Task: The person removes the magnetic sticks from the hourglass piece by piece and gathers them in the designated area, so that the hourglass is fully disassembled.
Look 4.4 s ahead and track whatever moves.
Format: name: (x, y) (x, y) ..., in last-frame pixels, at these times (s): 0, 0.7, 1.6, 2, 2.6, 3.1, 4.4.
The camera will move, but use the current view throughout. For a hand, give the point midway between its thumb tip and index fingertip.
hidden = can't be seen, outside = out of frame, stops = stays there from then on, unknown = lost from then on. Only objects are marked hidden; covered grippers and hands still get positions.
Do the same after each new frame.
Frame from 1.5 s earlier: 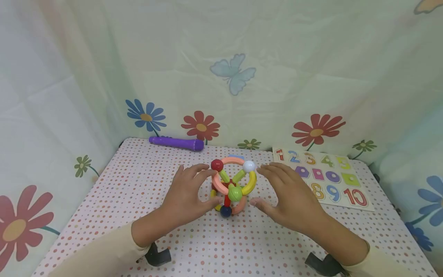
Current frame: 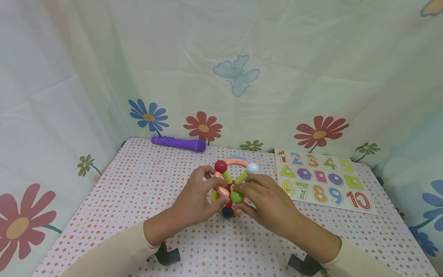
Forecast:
pink curved magnetic stick: (220, 186) (211, 190) (187, 189) (174, 191) (161, 194) (156, 195) (157, 191)
left hand: (236, 194) (227, 191) (201, 190) (187, 191) (174, 194) (169, 196) (229, 171)

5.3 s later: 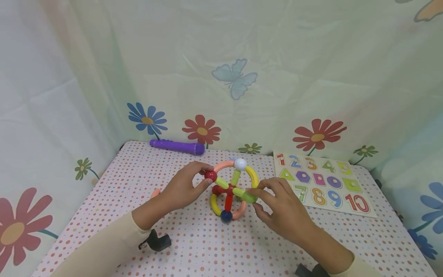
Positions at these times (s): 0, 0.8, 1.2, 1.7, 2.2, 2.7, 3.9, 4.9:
green magnetic ball: (251, 195) (256, 182) (256, 177) (256, 176) (256, 176) (256, 176) (256, 177) (258, 179)
light green straight magnetic stick: (239, 192) (243, 186) stops
yellow curved magnetic stick: (253, 176) (248, 166) (244, 163) (243, 162) (244, 162) (246, 164) stops
left hand: (221, 176) (218, 183) (219, 188) (218, 174) (240, 166) (246, 173) stops
right hand: (261, 200) (269, 184) (267, 179) (264, 178) (264, 178) (262, 177) (262, 177) (264, 180)

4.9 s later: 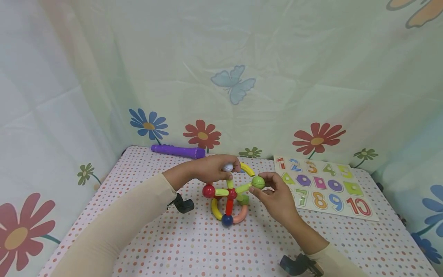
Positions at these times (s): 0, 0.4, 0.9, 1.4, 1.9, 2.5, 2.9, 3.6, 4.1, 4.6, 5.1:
green magnetic ball: (258, 182) (259, 183) (266, 179) (272, 172) (267, 172) (261, 173) stops
right hand: (265, 183) (265, 184) (272, 179) (280, 172) (277, 173) (272, 172) (273, 172) (268, 182) (257, 190) (253, 190) (253, 191)

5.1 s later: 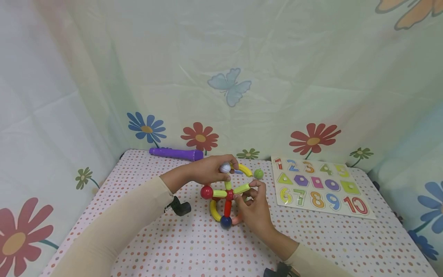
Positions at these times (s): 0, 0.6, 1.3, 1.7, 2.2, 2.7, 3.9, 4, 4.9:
magnetic stick-and-ball hourglass: (228, 195) (229, 195) (229, 196) (229, 196) (229, 195) (229, 196) (223, 189) stops
light green straight magnetic stick: (242, 189) (244, 191) (263, 199) (274, 211) (288, 222) stops
right hand: (251, 191) (254, 192) (273, 201) (283, 213) (296, 225) (297, 228) (222, 204) (218, 202) (217, 197)

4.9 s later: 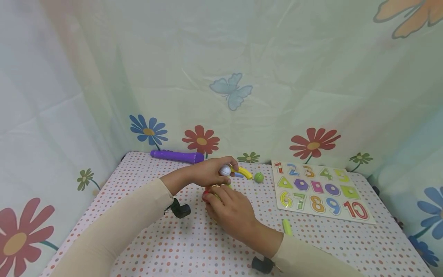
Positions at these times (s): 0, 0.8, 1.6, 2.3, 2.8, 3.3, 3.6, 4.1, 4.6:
magnetic stick-and-ball hourglass: (224, 189) (226, 197) (230, 198) stops
yellow curved magnetic stick: (245, 172) (240, 169) (227, 168) (215, 167) (214, 167) (213, 169) (211, 170) (201, 174) (188, 187)
left hand: (243, 176) (242, 177) (234, 173) (227, 180) (226, 181) (224, 181) (223, 182) (215, 183) (201, 188)
right hand: (217, 200) (234, 203) (263, 189) stops

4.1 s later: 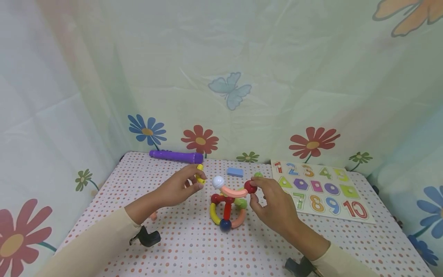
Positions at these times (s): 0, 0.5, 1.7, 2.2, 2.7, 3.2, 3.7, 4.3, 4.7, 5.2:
yellow curved magnetic stick: (200, 174) (187, 187) (162, 207) (159, 209) (160, 206) stops
left hand: (214, 183) (200, 188) (175, 207) (172, 209) (178, 202) (211, 191) (225, 188) (228, 178) (236, 180) (237, 178)

